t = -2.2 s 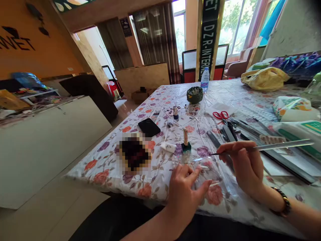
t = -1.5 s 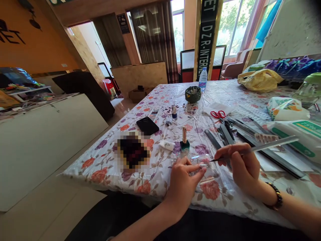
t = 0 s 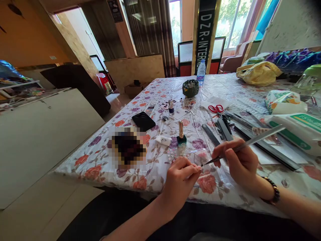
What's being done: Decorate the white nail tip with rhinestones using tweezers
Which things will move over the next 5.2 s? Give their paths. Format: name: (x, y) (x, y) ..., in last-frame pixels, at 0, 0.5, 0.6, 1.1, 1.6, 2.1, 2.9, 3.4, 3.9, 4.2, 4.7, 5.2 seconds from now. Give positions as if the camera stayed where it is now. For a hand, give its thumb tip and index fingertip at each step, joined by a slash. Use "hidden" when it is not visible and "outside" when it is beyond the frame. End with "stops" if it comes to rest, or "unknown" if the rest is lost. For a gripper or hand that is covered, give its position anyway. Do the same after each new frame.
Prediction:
right hand: (225, 152)/(225, 153) (219, 158)/(218, 158) (219, 158)/(218, 159) (221, 158)/(219, 157) (220, 157)/(219, 157) (220, 158)/(219, 158) (221, 157)/(221, 157) (222, 155)/(222, 154) (221, 155)/(222, 155) (222, 154)/(222, 155) (223, 156)/(225, 156) (221, 156)/(221, 155)

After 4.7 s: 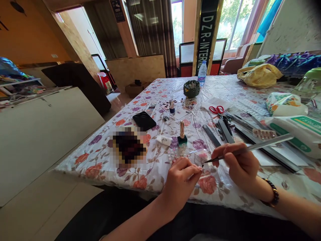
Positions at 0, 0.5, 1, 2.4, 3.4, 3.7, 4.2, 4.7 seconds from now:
long silver tweezers-like nail tool: (248, 149) (243, 148) (244, 148) (244, 142) (248, 148) (246, 148) stops
left hand: (200, 169)/(202, 174) (200, 169)/(202, 174) (200, 169)/(202, 174) (204, 168)/(203, 168) stops
right hand: (224, 156)/(226, 157) (222, 156)/(221, 155) (221, 155)/(221, 155) (226, 146)/(224, 148) (225, 155)/(222, 155) stops

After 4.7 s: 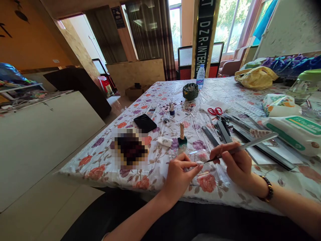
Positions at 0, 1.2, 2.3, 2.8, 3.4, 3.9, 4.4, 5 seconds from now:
long silver tweezers-like nail tool: (241, 147) (241, 149) (242, 148) (242, 148) (241, 148) (241, 148) (250, 152) (251, 155)
white nail tip: (200, 163) (199, 166) (200, 166) (200, 166) (200, 166) (200, 166) (201, 166) (203, 170)
left hand: (202, 165)/(203, 166) (201, 168)/(202, 167) (201, 169)/(202, 168) (201, 169)/(202, 168) (201, 168)/(202, 168) (201, 168)/(202, 167) (199, 169)/(202, 168) (202, 174)/(203, 175)
right hand: (222, 155)/(219, 156) (220, 158)/(220, 157) (222, 155)/(220, 155) (223, 156)/(220, 155) (222, 154)/(221, 155) (221, 155)/(221, 155) (227, 158)/(227, 158) (228, 164)/(226, 164)

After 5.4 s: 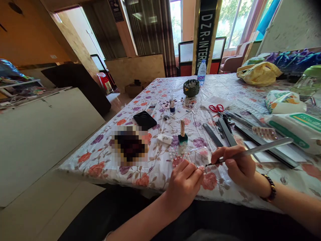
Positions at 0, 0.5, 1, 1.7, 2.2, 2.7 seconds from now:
long silver tweezers-like nail tool: (249, 152) (250, 151) (249, 149) (257, 140) (252, 138) (253, 136)
white nail tip: (203, 168) (203, 168) (203, 168) (200, 161) (199, 159) (198, 158)
left hand: (202, 171)/(204, 173) (203, 171)/(204, 173) (203, 171)/(204, 173) (201, 165)/(203, 166) (204, 163)/(202, 161) (203, 164)/(199, 157)
right hand: (222, 162)/(225, 161) (224, 160)/(226, 160) (224, 157)/(226, 158) (237, 143)/(236, 145) (236, 140)/(234, 142) (236, 139)/(233, 141)

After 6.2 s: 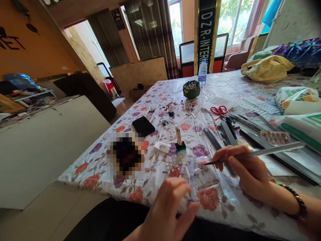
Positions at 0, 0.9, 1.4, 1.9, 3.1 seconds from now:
long silver tweezers-like nail tool: (254, 154) (259, 187) (251, 203) (245, 206) (244, 209)
left hand: (191, 203)/(189, 190) (201, 179)/(202, 179) stops
right hand: (229, 161)/(225, 160) (245, 195)/(242, 193) (263, 239)/(249, 230) (249, 237)/(244, 230) (244, 240)/(244, 232)

